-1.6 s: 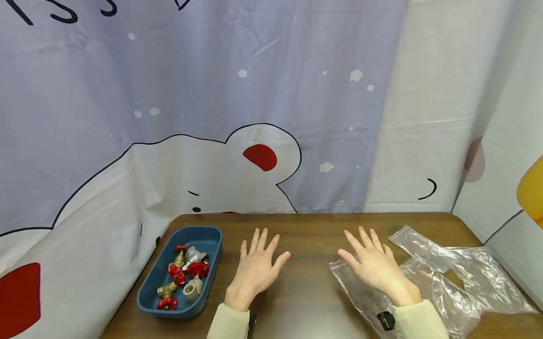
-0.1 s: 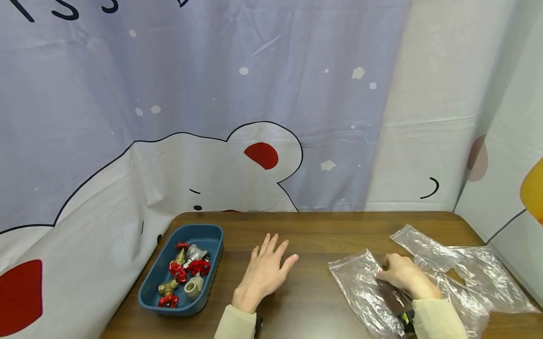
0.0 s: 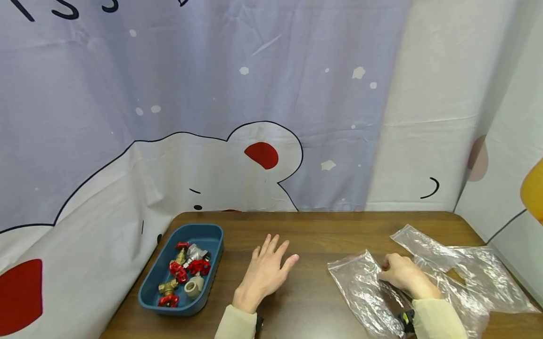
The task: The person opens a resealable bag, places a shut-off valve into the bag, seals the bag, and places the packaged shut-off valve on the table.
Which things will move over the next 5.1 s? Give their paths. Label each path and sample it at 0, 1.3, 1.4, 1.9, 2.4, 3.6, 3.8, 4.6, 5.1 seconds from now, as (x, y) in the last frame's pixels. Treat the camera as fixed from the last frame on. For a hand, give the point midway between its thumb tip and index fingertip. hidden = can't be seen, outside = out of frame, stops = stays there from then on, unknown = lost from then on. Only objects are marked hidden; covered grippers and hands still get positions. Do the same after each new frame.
clear resealable plastic bag: (366, 296) (348, 278) (343, 273) (333, 262) (326, 258) (321, 255) (322, 255) (319, 248) (313, 253)
left hand: (292, 247) (305, 240) (306, 240) (309, 241) (301, 241) (303, 239) (299, 239) (292, 237) (285, 237)
right hand: (379, 269) (354, 252) (351, 248) (341, 238) (332, 230) (322, 243) (326, 244) (341, 244) (337, 245)

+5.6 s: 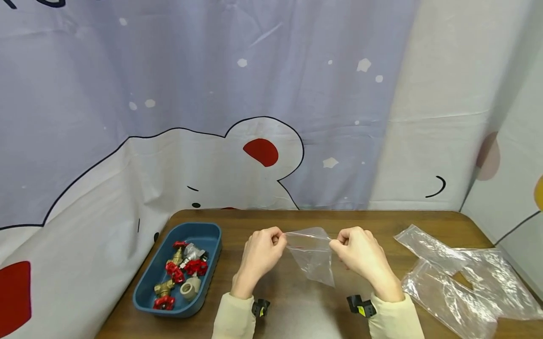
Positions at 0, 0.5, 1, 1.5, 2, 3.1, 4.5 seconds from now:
clear resealable plastic bag: (312, 254) (316, 253) (319, 254) (323, 261) stops
left hand: (284, 238) (287, 240) (291, 241) (295, 243) (296, 241) (281, 235) (198, 240)
right hand: (336, 247) (338, 243) (330, 242) (329, 230) (328, 239) (332, 238) (333, 238)

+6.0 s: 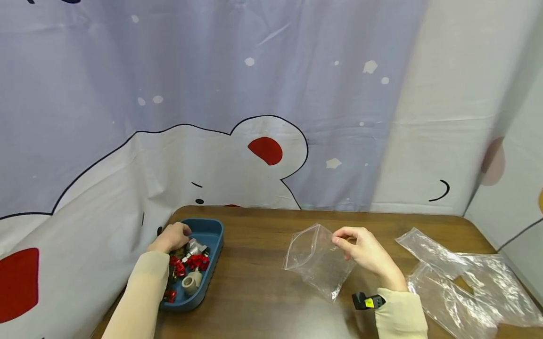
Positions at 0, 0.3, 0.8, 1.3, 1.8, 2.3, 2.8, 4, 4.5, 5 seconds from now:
brass shut-off valve with red handwheel: (180, 251) (179, 251) (180, 250) (180, 249) (178, 243) (188, 232) (222, 229) (289, 240) (297, 240) (301, 247)

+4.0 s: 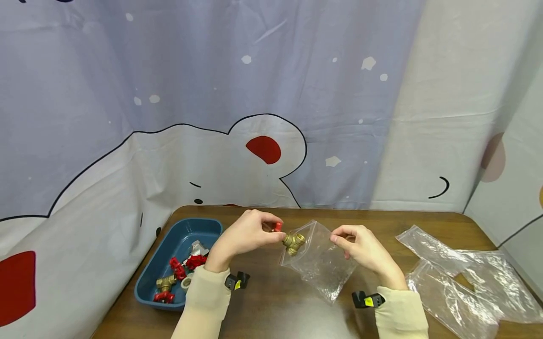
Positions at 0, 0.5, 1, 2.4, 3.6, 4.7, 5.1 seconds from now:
clear resealable plastic bag: (321, 260) (323, 258) (325, 260) (334, 278) (334, 257) (322, 247) (322, 246)
brass shut-off valve with red handwheel: (288, 238) (296, 239) (299, 246) (316, 259) (324, 254) (326, 261) (324, 261)
left hand: (284, 233) (299, 232) (304, 236) (322, 251) (326, 248) (301, 238) (295, 235)
right hand: (329, 238) (330, 236) (329, 237) (321, 232) (324, 222) (330, 219) (336, 216)

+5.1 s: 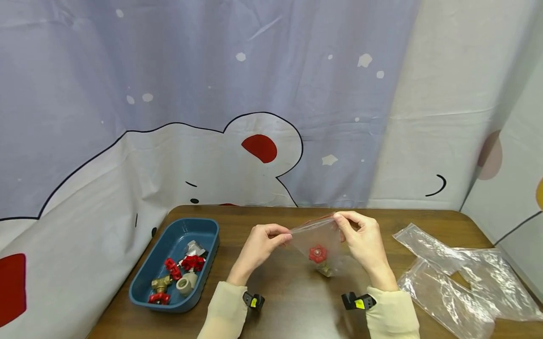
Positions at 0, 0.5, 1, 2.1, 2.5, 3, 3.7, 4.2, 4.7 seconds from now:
clear resealable plastic bag: (318, 246) (317, 243) (313, 248) (313, 250) (314, 251) (315, 254) stops
brass shut-off valve with red handwheel: (321, 261) (307, 257) (299, 264) (301, 267) stops
left hand: (291, 234) (290, 224) (286, 224) (286, 225) (288, 225) (293, 227) stops
right hand: (332, 216) (338, 213) (335, 216) (335, 222) (337, 223) (306, 225) (293, 230) (297, 231) (299, 232)

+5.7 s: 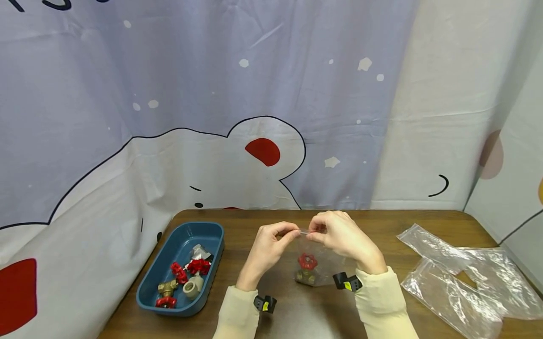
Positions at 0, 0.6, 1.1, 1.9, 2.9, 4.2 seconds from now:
right hand: (308, 236) (312, 235) (316, 236) (320, 235) (324, 234) (330, 236)

